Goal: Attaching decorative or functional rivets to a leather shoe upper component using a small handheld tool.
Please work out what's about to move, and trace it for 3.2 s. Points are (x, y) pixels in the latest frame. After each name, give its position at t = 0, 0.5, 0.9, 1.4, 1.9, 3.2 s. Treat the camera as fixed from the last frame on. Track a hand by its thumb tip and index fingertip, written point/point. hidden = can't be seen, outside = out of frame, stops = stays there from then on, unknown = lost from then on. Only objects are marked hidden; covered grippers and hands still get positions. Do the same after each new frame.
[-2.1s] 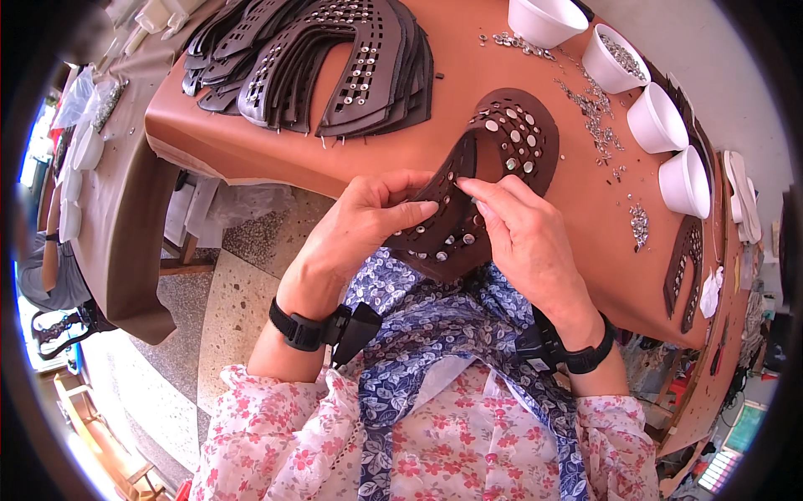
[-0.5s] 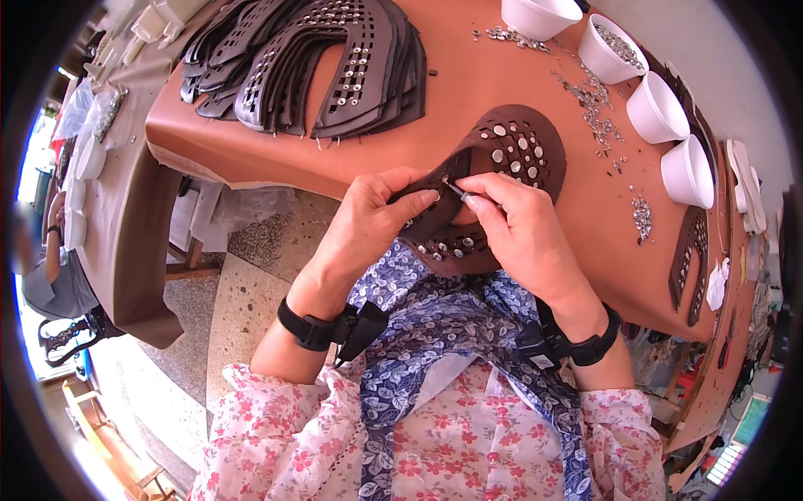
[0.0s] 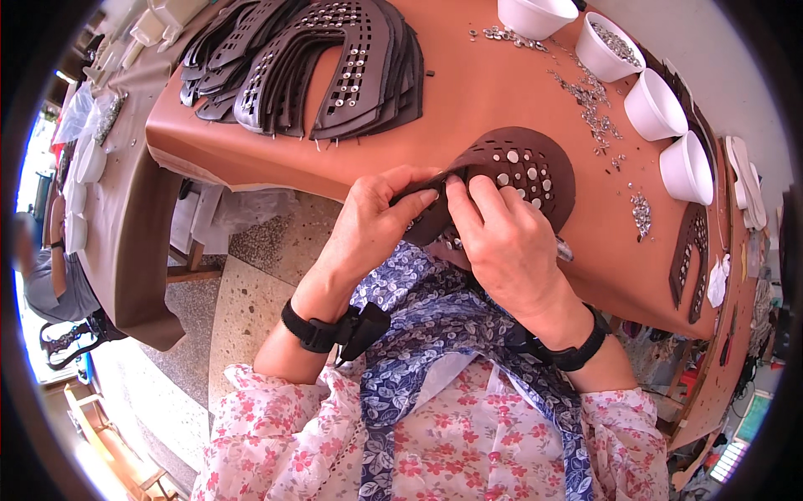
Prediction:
brown studded leather shoe upper: (496, 175) (498, 171) (550, 123) (517, 97) (493, 103) (484, 127)
small metal hand tool: (504, 218) (507, 218) (592, 186) (533, 162) (482, 150) (620, 186)
left hand: (429, 197)/(440, 179) (435, 197)/(442, 186) (495, 141)/(509, 145) (452, 137)/(467, 135) (456, 152)/(460, 145) (443, 145)/(448, 154)
right hand: (464, 217)/(460, 186) (474, 213)/(463, 190) (557, 182)/(538, 148) (501, 160)/(484, 131) (490, 155)/(490, 151) (611, 184)/(612, 173)

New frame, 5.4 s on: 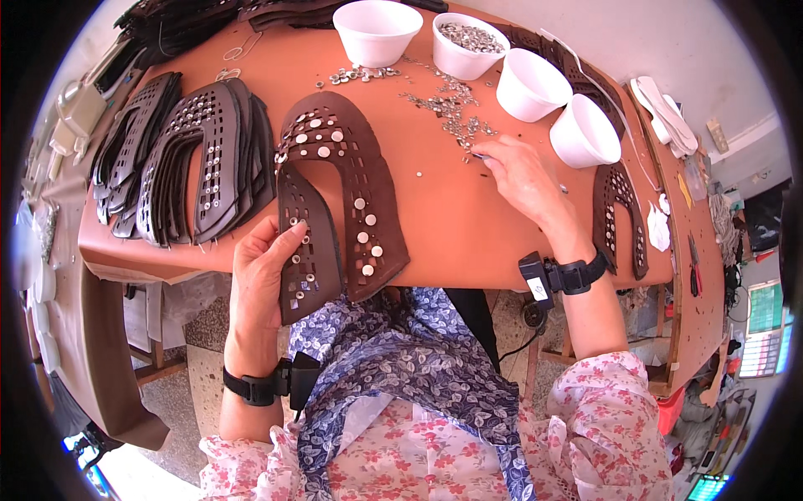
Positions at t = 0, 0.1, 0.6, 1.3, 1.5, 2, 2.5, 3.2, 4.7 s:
small metal hand tool: (484, 158) (484, 158) (482, 159) (387, 233) (352, 244) (373, 245) (340, 239) (387, 244) (492, 153)
right hand: (490, 162)/(479, 151) (490, 162)/(480, 152) (489, 163)/(475, 151) (404, 239)/(378, 225) (361, 251)/(336, 236) (355, 252)/(322, 233) (339, 241)/(336, 234) (350, 248)/(345, 244) (493, 158)/(487, 151)

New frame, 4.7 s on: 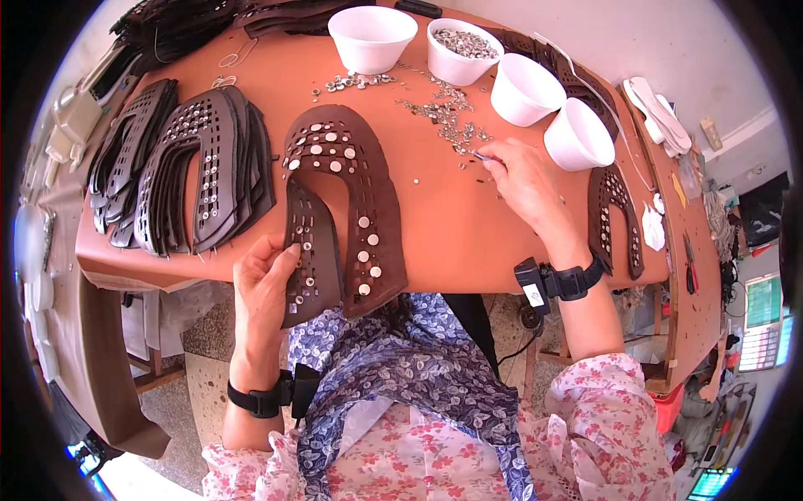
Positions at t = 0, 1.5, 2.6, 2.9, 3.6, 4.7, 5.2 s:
brown studded leather shoe upper: (345, 190) (344, 194) (343, 193) (343, 192) (343, 202) (334, 199) (331, 201)
small metal hand tool: (487, 158) (481, 160) (478, 157) (480, 157) (392, 241) (336, 269) (333, 271)
left hand: (295, 243)/(303, 239) (294, 243)/(302, 239) (293, 243)/(302, 238) (294, 243)/(302, 239) (307, 287)/(302, 249) (309, 284)/(308, 255) (306, 278)/(309, 259)
right hand: (488, 164)/(482, 156) (484, 164)/(480, 155) (486, 161)/(476, 150) (487, 161)/(478, 153) (406, 241)/(385, 227) (350, 278)/(327, 264) (348, 282)/(329, 267)

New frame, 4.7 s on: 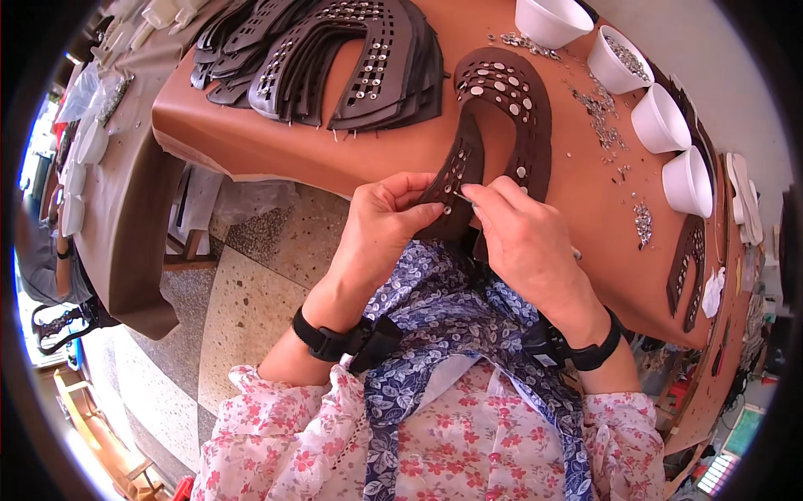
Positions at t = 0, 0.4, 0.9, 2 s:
small metal hand tool: (474, 203) (471, 203) (509, 229) (475, 200)
left hand: (439, 208)/(443, 180) (439, 201)/(444, 184) (435, 206)/(438, 186) (453, 194)/(455, 185)
right hand: (483, 217)/(467, 195) (480, 220)/(470, 198) (469, 219)/(470, 213) (488, 212)/(478, 200)

